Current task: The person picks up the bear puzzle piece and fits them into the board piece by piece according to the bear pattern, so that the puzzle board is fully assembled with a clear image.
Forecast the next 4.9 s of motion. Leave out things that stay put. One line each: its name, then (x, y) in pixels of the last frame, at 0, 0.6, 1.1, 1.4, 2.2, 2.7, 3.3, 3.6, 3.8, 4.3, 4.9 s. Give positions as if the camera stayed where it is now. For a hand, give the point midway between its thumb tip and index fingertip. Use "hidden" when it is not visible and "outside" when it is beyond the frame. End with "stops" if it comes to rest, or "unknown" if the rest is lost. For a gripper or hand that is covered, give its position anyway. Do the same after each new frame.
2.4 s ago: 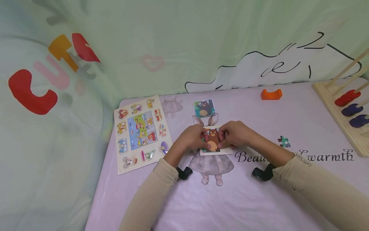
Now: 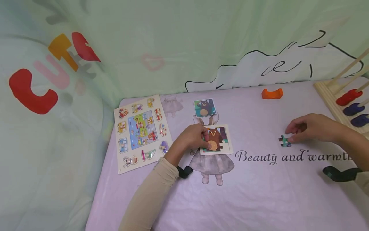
teal jigsaw puzzle piece: (285, 141) (284, 141) (285, 141) (285, 141) (279, 139) (264, 140) (247, 139) (241, 140) (236, 141) (228, 144) (227, 145)
right hand: (293, 137) (291, 139) (290, 140) (290, 140) (283, 134) (269, 134) (255, 136) (249, 137) (245, 137) (237, 139) (234, 141)

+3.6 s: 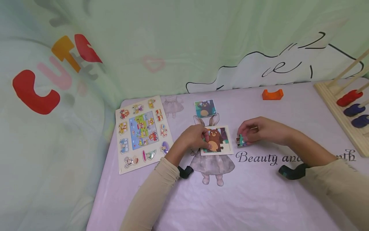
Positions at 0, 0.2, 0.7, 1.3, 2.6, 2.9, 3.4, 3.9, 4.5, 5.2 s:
teal jigsaw puzzle piece: (242, 141) (237, 142) (229, 144) stops
right hand: (250, 138) (246, 138) (238, 140) (235, 142) stops

